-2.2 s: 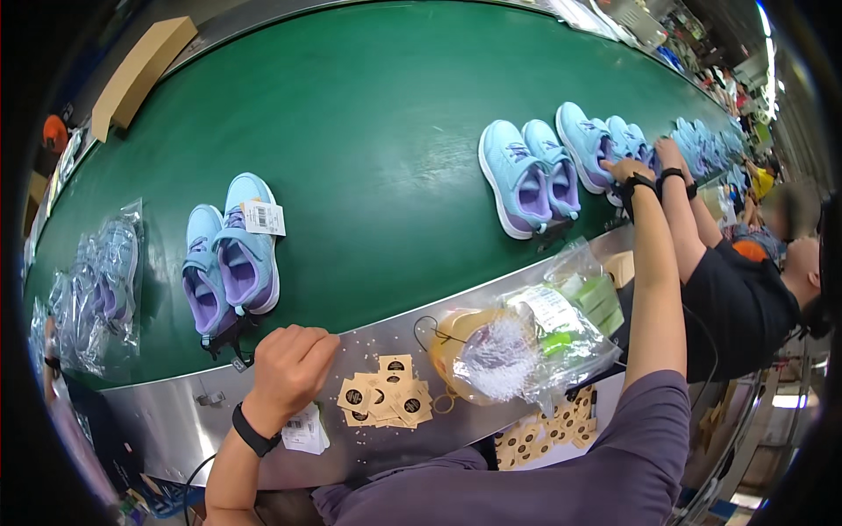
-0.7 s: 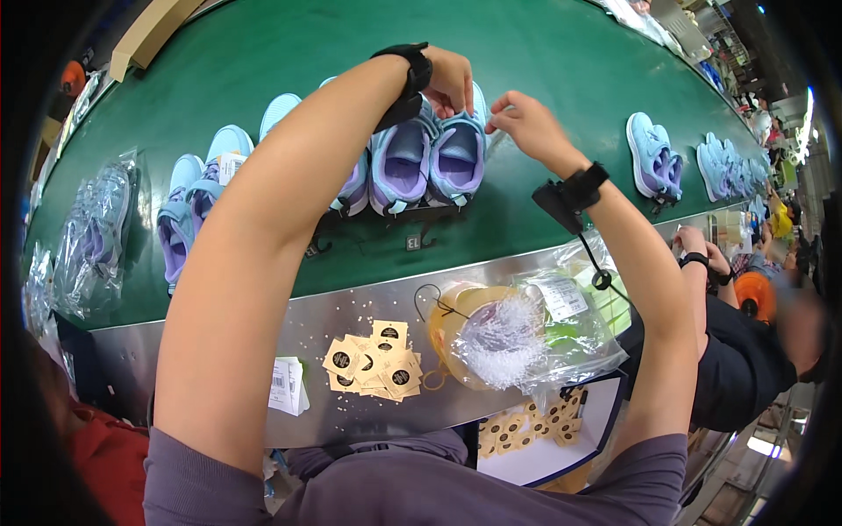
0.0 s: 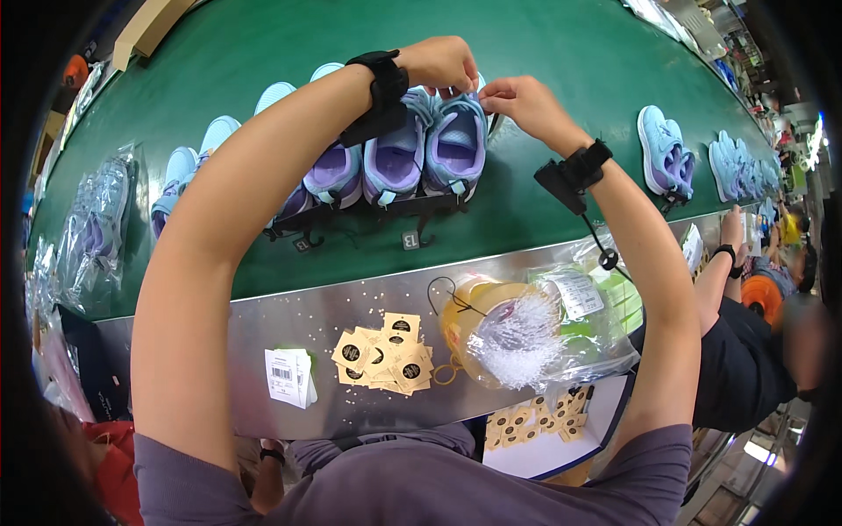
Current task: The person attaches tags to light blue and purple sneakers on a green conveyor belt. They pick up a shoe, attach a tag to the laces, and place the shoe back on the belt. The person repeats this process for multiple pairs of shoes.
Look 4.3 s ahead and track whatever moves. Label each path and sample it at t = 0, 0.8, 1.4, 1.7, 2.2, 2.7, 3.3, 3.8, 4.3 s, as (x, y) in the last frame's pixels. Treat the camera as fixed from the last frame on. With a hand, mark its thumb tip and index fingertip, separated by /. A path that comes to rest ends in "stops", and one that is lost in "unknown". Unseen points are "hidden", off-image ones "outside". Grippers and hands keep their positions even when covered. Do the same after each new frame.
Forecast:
pair of light blue and purple sneakers: (425, 147) (353, 143) stops
pair of light blue and purple sneakers with barcode tag bundle: hang tags: (495, 121) (470, 102) (447, 121) (437, 124) (424, 119) (395, 120) stops
white and green barcode tag: (286, 376) (286, 376) (286, 376) (286, 376) (286, 376) (286, 376) (286, 376) (299, 362) (287, 377)
left hand: (470, 91)/(468, 92) (448, 79)/(456, 74) (449, 78)/(451, 72) (442, 85)/(426, 60) (419, 87)/(413, 63) (462, 221)/(487, 170) (504, 318)/(530, 278) (289, 331)/(271, 339) (282, 357)/(282, 356)
right hand: (485, 103)/(481, 102) (479, 76)/(484, 62) (478, 69)/(472, 65) (458, 71)/(453, 66) (424, 78)/(423, 60) (564, 275)/(558, 264) (670, 415)/(673, 414) (430, 348)/(448, 345) (434, 362)/(440, 369)

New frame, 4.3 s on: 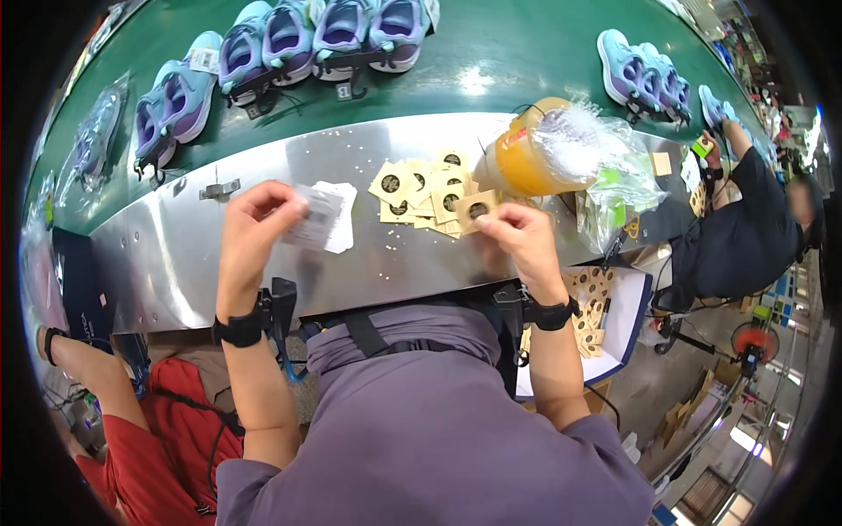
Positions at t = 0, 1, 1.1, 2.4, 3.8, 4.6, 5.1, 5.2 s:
pair of light blue and purple sneakers: (667, 87) (667, 87) (667, 87) (661, 80) (578, 60) (558, 72) (563, 66) (553, 64)
white and green barcode tag: (313, 217) (463, 198) (467, 198) hidden (573, 17) (613, 79) (611, 71) (611, 70)
left hand: (309, 203)/(307, 205) (455, 196)/(453, 185) (457, 197)/(455, 185) (436, 158)/(450, 131) (575, 62)/(576, 58) (586, 51)/(587, 58) (599, 47)/(594, 45) (600, 43)/(598, 39)
right hand: (476, 220)/(481, 231) (489, 198)/(493, 194) (490, 199)/(494, 195) (629, 93)/(645, 97) (595, 82)/(593, 86) (610, 60)/(606, 56) (604, 52)/(601, 50) (607, 46)/(610, 42)

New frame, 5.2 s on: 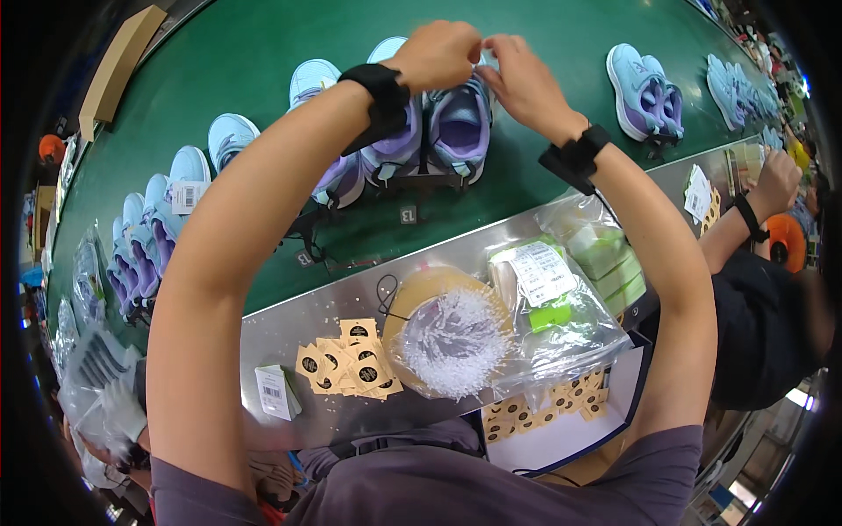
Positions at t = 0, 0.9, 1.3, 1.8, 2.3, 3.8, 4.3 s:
white and green barcode tag: (489, 109) (462, 98) (451, 108) (435, 110) (421, 117) (293, 231) (293, 231)
white and green barcode tag: (274, 392) (274, 392) (274, 392) (274, 392) (274, 392) hidden (287, 376)
left hand: (471, 61)/(468, 54) (460, 58)/(448, 49) (446, 63)/(440, 51) (430, 61)/(427, 51) (418, 73)/(416, 55) (284, 365)/(280, 344) (282, 357)/(275, 358)
right hand: (484, 62)/(490, 50) (474, 51)/(465, 39) (458, 54)/(458, 40) (447, 53)/(452, 40) (430, 66)/(431, 50) (413, 402)/(411, 390) (401, 370)/(408, 363)

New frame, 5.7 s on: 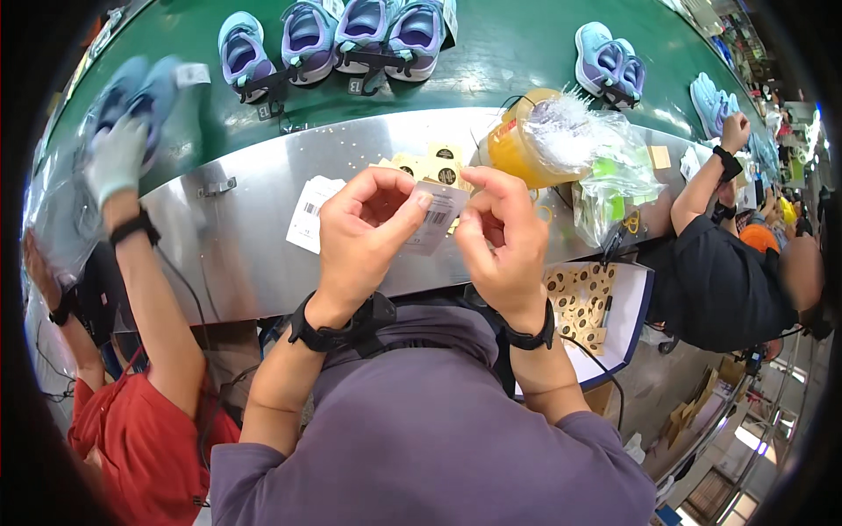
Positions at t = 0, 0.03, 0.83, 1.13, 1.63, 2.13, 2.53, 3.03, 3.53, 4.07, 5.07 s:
white and green barcode tag: (435, 217) (435, 217) (429, 217) (463, 303) (449, 313) (440, 293) (441, 287) (443, 288) (444, 281) (444, 281) hidden
brown tag with round black logo: (455, 224) (455, 223) (453, 234) (461, 283) (453, 298) hidden hidden hidden hidden hidden hidden
left hand: (421, 196)/(414, 190) (423, 198)/(415, 193) (444, 265)/(458, 253) (471, 320)/(464, 311) (390, 311)/(396, 275) (382, 296)/(397, 268) (383, 295)/(398, 265) (381, 290)/(402, 260) (384, 286)/(403, 254) stops
right hand: (469, 210)/(468, 173) (466, 210)/(466, 172) (470, 231)/(460, 233) (442, 254)/(440, 253) (432, 271)/(435, 270) (430, 263)/(434, 256) (428, 263)/(434, 257) stops

